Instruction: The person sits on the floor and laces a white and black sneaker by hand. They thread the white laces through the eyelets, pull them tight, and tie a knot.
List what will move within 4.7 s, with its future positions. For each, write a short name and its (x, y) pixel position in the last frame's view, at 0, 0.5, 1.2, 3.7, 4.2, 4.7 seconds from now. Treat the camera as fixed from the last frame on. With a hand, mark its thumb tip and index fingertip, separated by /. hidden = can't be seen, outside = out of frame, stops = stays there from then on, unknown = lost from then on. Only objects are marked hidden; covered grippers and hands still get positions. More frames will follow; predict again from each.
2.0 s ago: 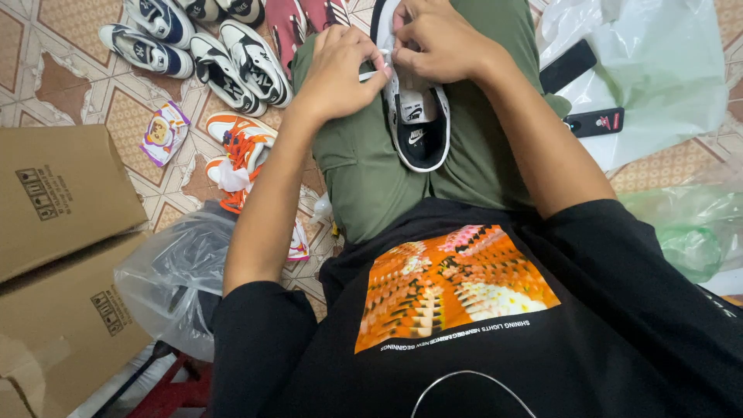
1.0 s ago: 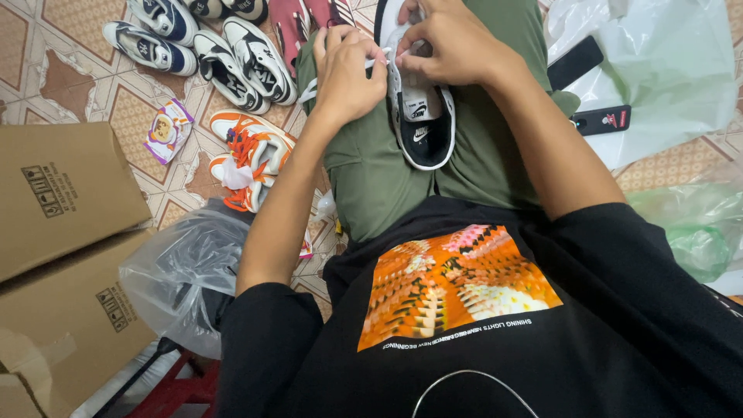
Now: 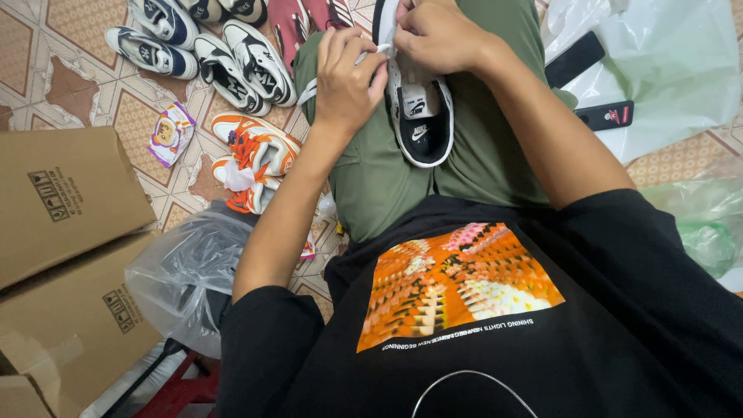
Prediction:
white shoelace: (384, 49) (378, 50) (394, 48) hidden (420, 56) (425, 54)
left hand: (382, 59)/(382, 60) (353, 65)/(365, 63) (383, 56)/(372, 54) unknown
right hand: (400, 35)/(420, 44) (398, 51)/(404, 38) (422, 85)/(435, 42) (429, 60)/(436, 62) stops

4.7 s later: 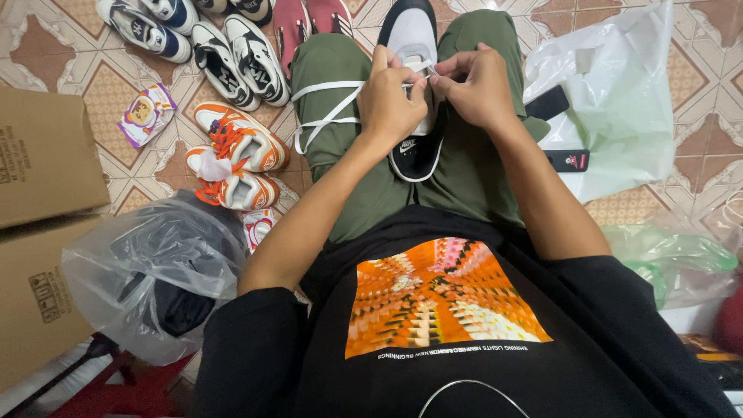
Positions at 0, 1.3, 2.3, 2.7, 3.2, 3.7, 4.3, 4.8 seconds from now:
white shoelace: (426, 72) (414, 68) (414, 70) (407, 72) (413, 69) (414, 65) stops
left hand: (423, 83)/(418, 87) (372, 69)/(343, 101) (363, 111)/(364, 111) (351, 106)/(348, 99) (360, 73)/(388, 21) (380, 43)/outside (398, 31)/(391, 7) (412, 45)/(425, 6)
right hand: (432, 77)/(437, 78) (534, 57)/(531, 59) (457, 64)/(457, 63) (462, 73)/(470, 75) (507, 87)/(503, 89) (520, 89)/(522, 97) (542, 91)/(547, 94) (453, 62)/(449, 69)

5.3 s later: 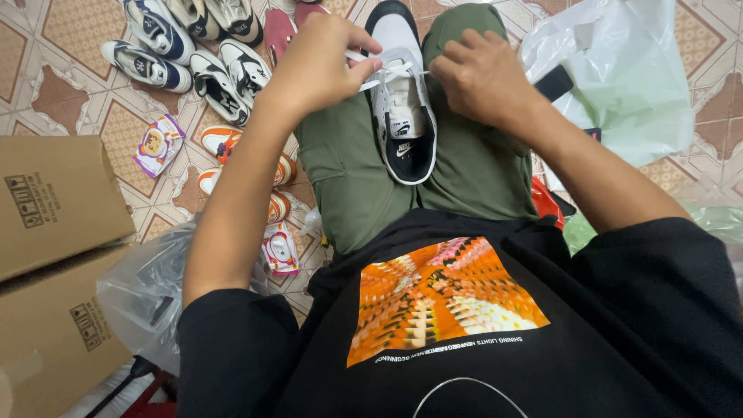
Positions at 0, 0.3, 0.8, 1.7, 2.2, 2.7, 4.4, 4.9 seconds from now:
white shoelace: (396, 71) (402, 71) (425, 72) (447, 71) (458, 72) (465, 76) hidden hidden
left hand: (379, 61)/(380, 55) (375, 68)/(376, 72) (413, 72)/(408, 75) (414, 53)/(402, 78) (407, 42)/(390, 56) (453, 88)/(456, 57) (381, 110)/(377, 104) (382, 112)/(377, 106)
right hand: (442, 67)/(448, 72) (472, 71)/(474, 74) (525, 49)/(527, 60) (632, 63)/(658, 74) (694, 63)/(719, 87) (700, 94)/(676, 112) unknown

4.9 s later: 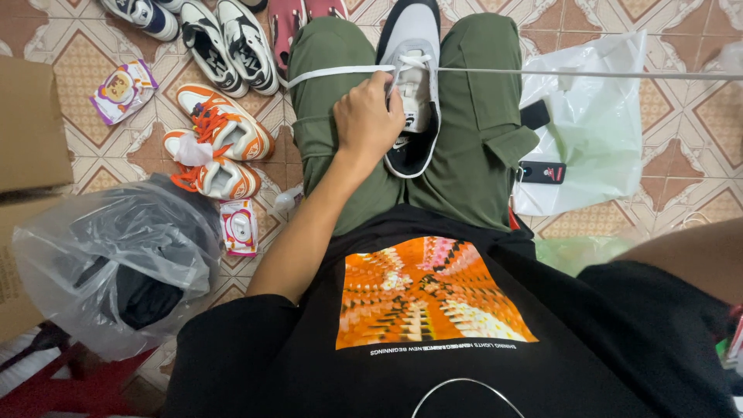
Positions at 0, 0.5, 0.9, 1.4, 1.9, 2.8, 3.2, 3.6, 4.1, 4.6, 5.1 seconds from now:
white shoelace: hidden (422, 69) (412, 67) (409, 68) (407, 67) (394, 63) (376, 62) (396, 62) (396, 65) (377, 62) (355, 64)
left hand: (394, 91)/(390, 84) (394, 87)/(394, 79) (391, 89)/(392, 81) (392, 87)/(392, 78) (392, 85)/(390, 75) (345, 53)/(352, 55) (286, 51)/(283, 43) (389, 73)/(387, 57) (382, 73)/(379, 69) (313, 53)/(316, 56) (198, 49)/(204, 53)

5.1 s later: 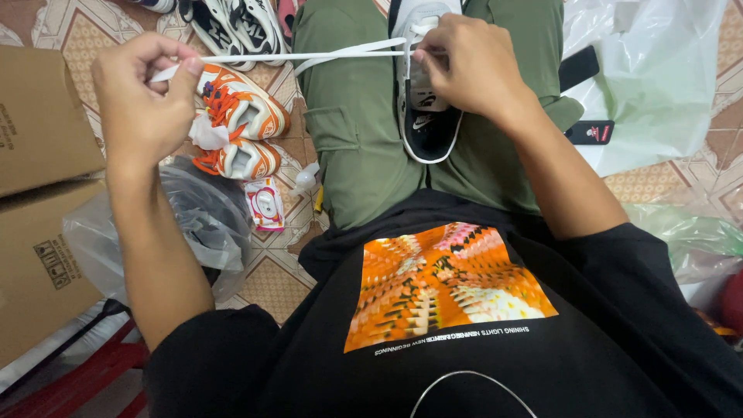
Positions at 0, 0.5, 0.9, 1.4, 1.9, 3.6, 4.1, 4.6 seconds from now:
white shoelace: (366, 52) (356, 57) (340, 62) (336, 69) (356, 62) hidden hidden (420, 46)
left hand: (190, 58)/(197, 62) (125, 76)/(129, 80) (64, 114)/(63, 118) (14, 152)/(19, 157) (146, 152)/(146, 140) unknown
right hand: (422, 57)/(432, 61) (433, 53)/(436, 52) (420, 51)/(424, 52) (424, 52)/(424, 47) (418, 52)/(419, 47) (450, 65)/(462, 46) (449, 56)/(453, 47) (453, 50)/(454, 43)

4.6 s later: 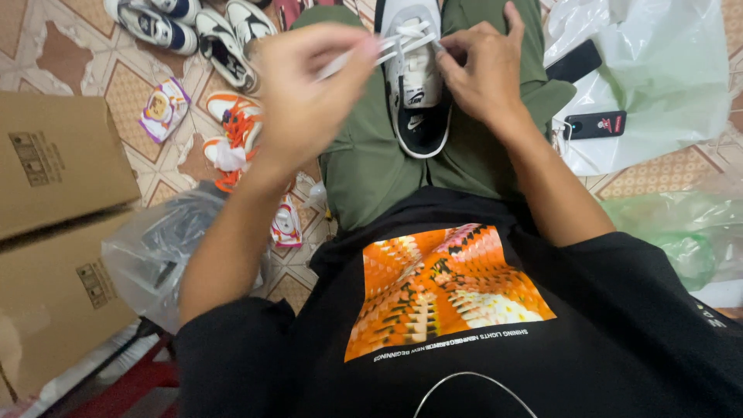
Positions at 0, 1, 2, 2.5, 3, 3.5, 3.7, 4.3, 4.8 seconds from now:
white shoelace: (401, 46) (409, 63) (420, 44) (425, 42) (421, 44) (419, 37) (422, 37) (421, 42) (447, 46)
left hand: (372, 50)/(376, 52) (433, 58)/(438, 62) (377, 50)/(379, 72) (383, 51)/(394, 33) (349, 60)/(334, 86) (378, 37)/(371, 53) (385, 34)/(380, 50) (392, 29)/(392, 44) (432, 48)/(433, 58)
right hand: (437, 51)/(438, 46) (443, 59)/(445, 49) (553, 7)/(549, 13) outside outside (633, 10)/outside (486, 48)/(480, 23) (492, 49)/(487, 51) (577, 34)/(576, 40)

